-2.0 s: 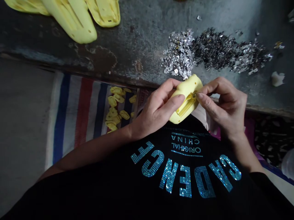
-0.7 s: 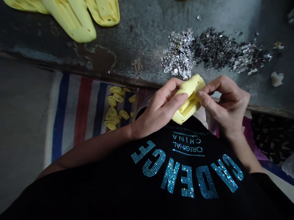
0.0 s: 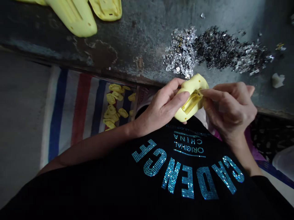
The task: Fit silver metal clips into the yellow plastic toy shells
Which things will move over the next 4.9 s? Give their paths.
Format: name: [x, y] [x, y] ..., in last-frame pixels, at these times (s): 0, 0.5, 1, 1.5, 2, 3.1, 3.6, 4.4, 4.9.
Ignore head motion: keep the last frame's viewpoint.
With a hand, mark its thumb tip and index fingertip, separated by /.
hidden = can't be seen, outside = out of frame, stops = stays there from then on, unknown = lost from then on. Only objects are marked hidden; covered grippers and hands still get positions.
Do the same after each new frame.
yellow plastic toy shell: [192, 98] [194, 98] [212, 99] [209, 97] [172, 76] [194, 91] [193, 90] [223, 109] [164, 90]
small silver metal clip: hidden hidden hidden hidden [205, 72] [204, 87] [202, 86] hidden hidden
left hand: [192, 92]/[191, 92] [196, 97]/[194, 92] [218, 122]/[215, 93] [205, 111]/[204, 107] [165, 74]/[162, 76] [201, 91]/[189, 91] [196, 89]/[188, 92] [215, 141]/[225, 102] [145, 93]/[147, 96]
right hand: [203, 99]/[200, 93] [202, 98]/[207, 77] [210, 102]/[223, 78] [212, 100]/[229, 77] [205, 70]/[207, 70] [206, 92]/[205, 93] [213, 93]/[211, 88] [211, 104]/[241, 75] [189, 64]/[190, 32]

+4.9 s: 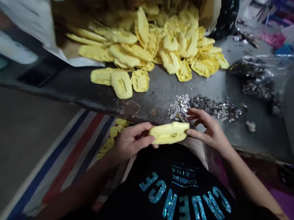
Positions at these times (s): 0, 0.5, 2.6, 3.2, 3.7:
yellow plastic toy shell: [184, 71] [182, 71] hidden [191, 134] [195, 134]
left hand: [156, 136]/[157, 137] [114, 142]/[120, 133] unknown
right hand: [186, 115]/[185, 99] [189, 77]/[186, 79] [220, 122]/[220, 118] [220, 130]/[220, 129] [220, 131]/[217, 128]

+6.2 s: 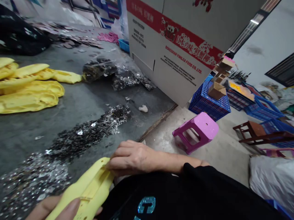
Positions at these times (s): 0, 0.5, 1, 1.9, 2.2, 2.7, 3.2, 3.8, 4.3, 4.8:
yellow plastic toy shell: hidden hidden hidden [74, 206] [75, 198] [104, 199] [96, 191] outside outside outside
right hand: [109, 176]/[109, 168] [109, 166]/[114, 157] [126, 174]/[122, 167] [106, 171]/[98, 168] [90, 179]/[91, 166] [104, 179]/[93, 168] [102, 174]/[100, 156] outside/[61, 209] [76, 184]/[72, 177] [108, 156]/[106, 158]

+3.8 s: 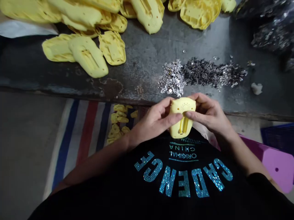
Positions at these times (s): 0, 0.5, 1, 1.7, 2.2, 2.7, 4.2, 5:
yellow plastic toy shell: [182, 117] [155, 96] [153, 94] [166, 97] [170, 99] [173, 102] [186, 111] [187, 111]
small silver metal clip: hidden hidden hidden [196, 101] [194, 110] [194, 110] [194, 108] [194, 108]
left hand: [183, 118]/[182, 111] [149, 102]/[149, 89] [148, 88]/[152, 87] [162, 94]/[164, 90] [166, 95]/[169, 92] [169, 100]/[172, 97] [186, 103]/[187, 96] [190, 105]/[189, 96]
right hand: [183, 118]/[183, 106] [187, 98]/[187, 93] [203, 100]/[201, 99] [200, 104]/[197, 102] [197, 111]/[196, 110] [197, 110]/[197, 110] [194, 113]/[201, 104] [191, 111]/[203, 104]

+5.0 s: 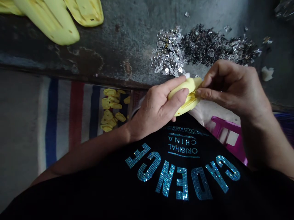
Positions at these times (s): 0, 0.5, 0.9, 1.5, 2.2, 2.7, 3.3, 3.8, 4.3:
yellow plastic toy shell: [186, 96] [186, 94] [196, 98] [200, 100] [184, 94] [162, 84] [169, 74] [172, 77] [182, 82]
small silver metal clip: hidden hidden hidden hidden hidden hidden [211, 71] [203, 75] [204, 82]
left hand: [191, 88]/[190, 79] [188, 84]/[189, 78] [200, 118]/[197, 81] [199, 126]/[204, 83] [182, 107]/[186, 95] [157, 89]/[154, 85] [161, 84]/[158, 77] [168, 82]/[165, 79] [182, 90]/[176, 83]
right hand: [192, 96]/[206, 89] [198, 93]/[207, 81] [195, 103]/[202, 81] [198, 101]/[207, 80] [194, 94]/[197, 73] [197, 66]/[196, 70] [213, 73]/[212, 74] [206, 77]/[202, 76] [204, 85]/[203, 84]

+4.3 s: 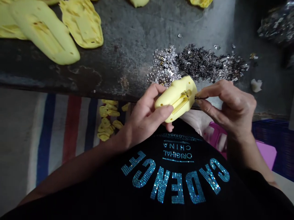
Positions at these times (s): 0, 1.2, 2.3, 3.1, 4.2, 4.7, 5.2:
yellow plastic toy shell: [176, 98] [177, 101] [215, 123] [82, 119] hidden hidden hidden
yellow plastic toy shell: outside outside outside outside [173, 93] hidden hidden
small silver metal clip: [197, 98] [190, 98] hidden hidden hidden hidden hidden
small silver metal clip: hidden hidden hidden hidden hidden [212, 84] [220, 91]
left hand: [177, 106]/[171, 99] [178, 105]/[175, 99] [209, 156]/[211, 119] [90, 129]/[92, 126] [172, 90]/[165, 83] unknown
right hand: [198, 101]/[196, 100] [198, 106]/[185, 102] [213, 122]/[233, 99] [143, 7]/outside [226, 94]/[223, 94] [214, 86]/[213, 88] [223, 95]/[221, 94]

